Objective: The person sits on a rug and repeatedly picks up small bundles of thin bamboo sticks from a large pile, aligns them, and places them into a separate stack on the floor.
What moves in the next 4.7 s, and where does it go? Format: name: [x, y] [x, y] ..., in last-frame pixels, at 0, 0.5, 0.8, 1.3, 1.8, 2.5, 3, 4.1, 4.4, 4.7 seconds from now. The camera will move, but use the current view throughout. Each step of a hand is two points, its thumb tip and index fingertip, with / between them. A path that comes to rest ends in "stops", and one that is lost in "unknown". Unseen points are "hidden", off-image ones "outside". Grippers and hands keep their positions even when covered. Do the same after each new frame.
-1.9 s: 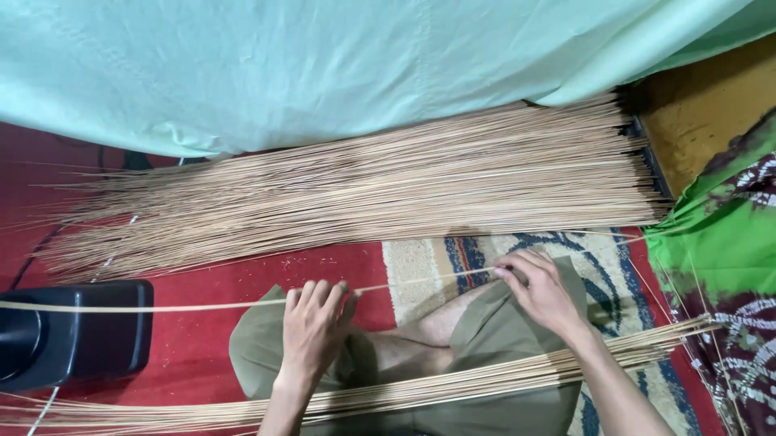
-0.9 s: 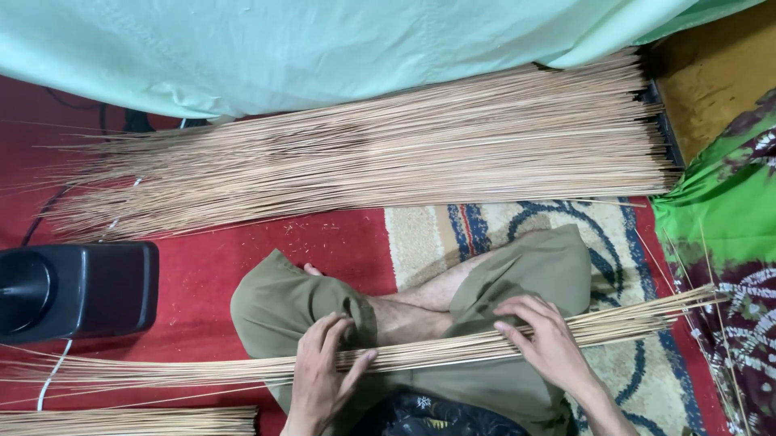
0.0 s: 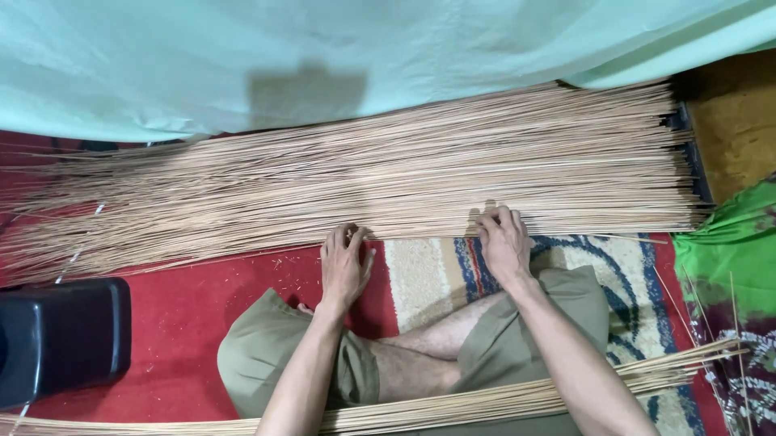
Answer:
thin bamboo stick: hidden [390, 241] [382, 294] [384, 392] hidden hidden hidden hidden hidden hidden
left hand: [371, 253]/[366, 233] [369, 251]/[366, 248] [362, 301]/[358, 295] [351, 402]/[348, 384] [356, 316]/[348, 306] [366, 266]/[360, 237] [363, 259]/[359, 237] [357, 414]/[361, 393] [359, 408]/[361, 394] [358, 407]/[358, 395]
right hand: [481, 231]/[479, 224] [483, 237]/[483, 234] [507, 280]/[503, 275] [513, 378]/[515, 373] [499, 330]/[495, 322] [480, 230]/[477, 226] [475, 227]/[478, 229] [517, 383]/[519, 379] [518, 382]/[519, 376] [520, 376]/[522, 370]

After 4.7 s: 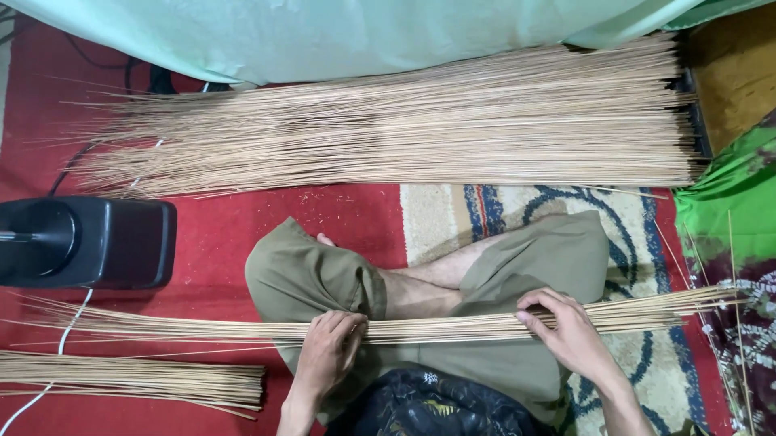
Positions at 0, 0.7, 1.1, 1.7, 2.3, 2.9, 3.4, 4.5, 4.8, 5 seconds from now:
thin bamboo stick: hidden hidden hidden [389, 207] [393, 314] hidden hidden hidden hidden hidden
thin bamboo stick: hidden hidden hidden hidden hidden hidden hidden [406, 276] [405, 306] hidden
left hand: [365, 332]/[366, 321] [385, 235]/[387, 218] [381, 216]/[379, 186] [380, 212]/[375, 209] [348, 324]/[342, 308] [362, 315]/[353, 310] [385, 218]/[381, 210] [379, 291]/[386, 263] [366, 326]/[372, 305] [369, 334]/[370, 320]
right hand: [519, 315]/[521, 313] [488, 220]/[487, 215] [494, 192]/[495, 192] [504, 202]/[504, 200] [549, 303]/[545, 298] [525, 310]/[524, 299] [501, 199]/[499, 194] [529, 244]/[525, 238] [532, 297]/[528, 289] [526, 324]/[526, 321]

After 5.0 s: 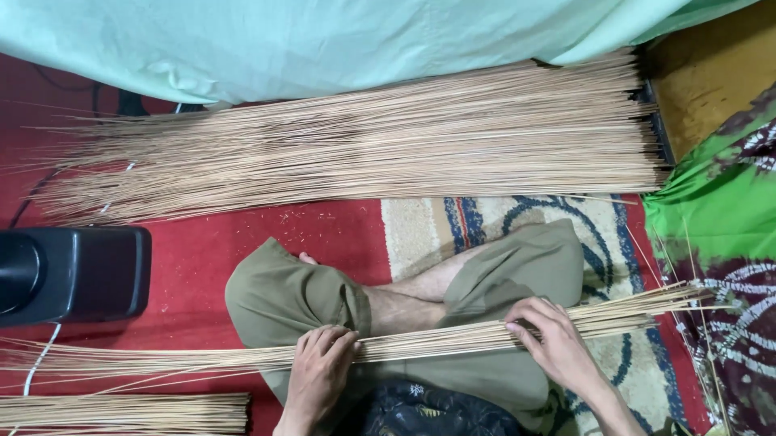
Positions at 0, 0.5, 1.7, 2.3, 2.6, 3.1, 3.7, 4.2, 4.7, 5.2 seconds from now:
thin bamboo stick: hidden hidden [379, 211] [374, 295] [374, 330] hidden hidden hidden hidden hidden
thin bamboo stick: hidden hidden hidden hidden hidden hidden hidden hidden [424, 227] [435, 296]
left hand: [356, 346]/[356, 332] [357, 306]/[351, 297] [367, 218]/[366, 217] [355, 304]/[354, 292] [342, 345]/[342, 331] [349, 340]/[340, 326] [375, 229]/[373, 208] [378, 230]/[375, 202] [368, 229]/[368, 220] [369, 310]/[368, 295]
right hand: [508, 328]/[508, 325] [503, 290]/[500, 286] [467, 206]/[466, 204] [502, 261]/[498, 252] [510, 309]/[507, 301] [501, 320]/[499, 312] [470, 212]/[469, 206] [471, 206]/[472, 205] [486, 230]/[483, 228] [520, 279]/[510, 273]

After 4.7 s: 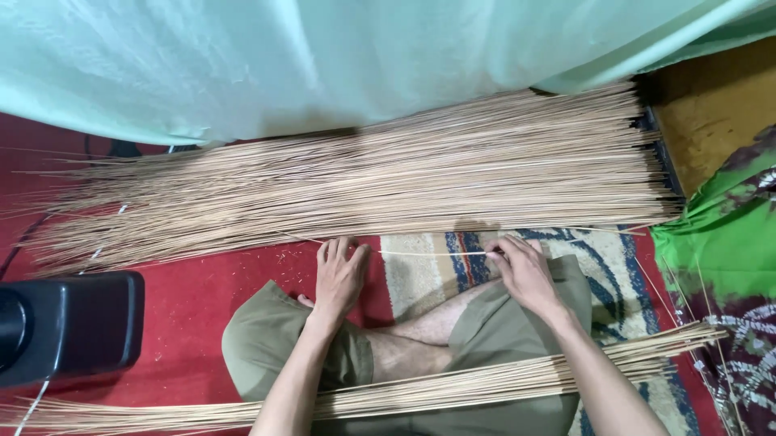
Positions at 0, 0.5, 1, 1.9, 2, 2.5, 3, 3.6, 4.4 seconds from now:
thin bamboo stick: [424, 254] [437, 328] [442, 364] hidden hidden hidden hidden hidden hidden
left hand: [368, 257]/[368, 247] [368, 345]/[367, 331] [376, 385]/[368, 374] [362, 304]/[354, 300] [368, 284]/[362, 282] [369, 255]/[364, 233] [367, 248]/[362, 241] [352, 318]/[357, 297] [367, 375]/[357, 365]
right hand: [488, 256]/[485, 254] [524, 307]/[514, 301] [538, 348]/[527, 336] [488, 289]/[486, 282] [483, 271]/[480, 265] [474, 233]/[472, 227] [471, 231]/[470, 229] [508, 279]/[505, 272] [505, 356]/[505, 350]

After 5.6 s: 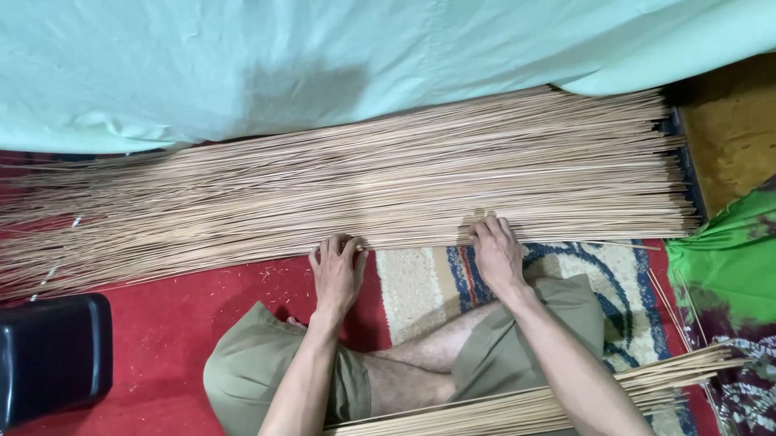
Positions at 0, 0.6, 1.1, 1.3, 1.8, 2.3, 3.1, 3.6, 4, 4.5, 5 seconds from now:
small bundle of bamboo sticks: [418, 423] [418, 423] [418, 423] [418, 423] [407, 419] [407, 434] [407, 434] [407, 434] [407, 434] [409, 426] [400, 435]
thin bamboo stick: hidden [382, 248] [380, 344] [380, 369] hidden hidden hidden hidden hidden hidden hidden
thin bamboo stick: hidden hidden hidden hidden hidden hidden [385, 250] [383, 292] [385, 361] hidden hidden
left hand: [365, 254]/[361, 242] [363, 258]/[365, 253] [355, 370]/[357, 350] [350, 391]/[351, 379] [345, 417]/[345, 404] [363, 295]/[363, 285] [361, 261]/[360, 252] [367, 306]/[370, 300] [350, 388]/[352, 374] [354, 401]/[337, 408] [362, 310]/[359, 300]
right hand: [472, 237]/[471, 234] [482, 242]/[480, 241] [518, 301]/[512, 292] [520, 332]/[515, 321] [519, 393]/[515, 385] [495, 278]/[491, 272] [478, 240]/[479, 238] [504, 265]/[502, 259] [516, 325]/[512, 314] [512, 386]/[514, 383] [498, 299]/[495, 292]

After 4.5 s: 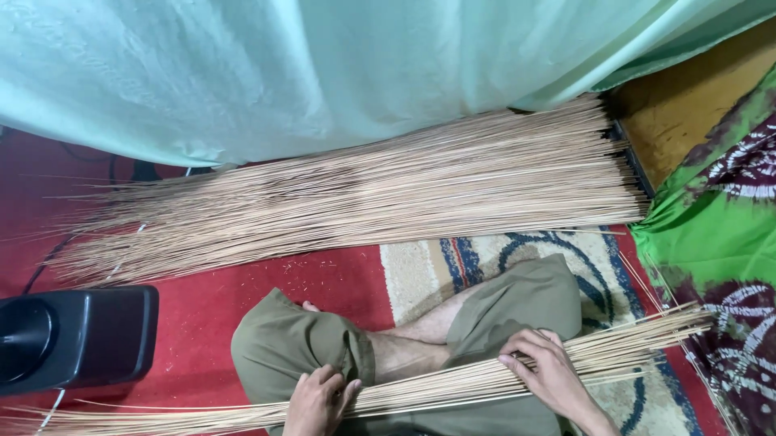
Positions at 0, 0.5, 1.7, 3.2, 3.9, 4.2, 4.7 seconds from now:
left hand: [358, 384]/[342, 393] [363, 301]/[360, 294] [364, 279]/[363, 276] [363, 417]/[362, 391] [341, 414]/[345, 388] [353, 415]/[347, 382] [365, 338]/[356, 321]
right hand: [500, 361]/[504, 361] [484, 287]/[482, 282] [491, 265]/[487, 262] [502, 398]/[500, 362] [499, 394]/[482, 366] [490, 409]/[480, 367] [470, 343]/[461, 309]

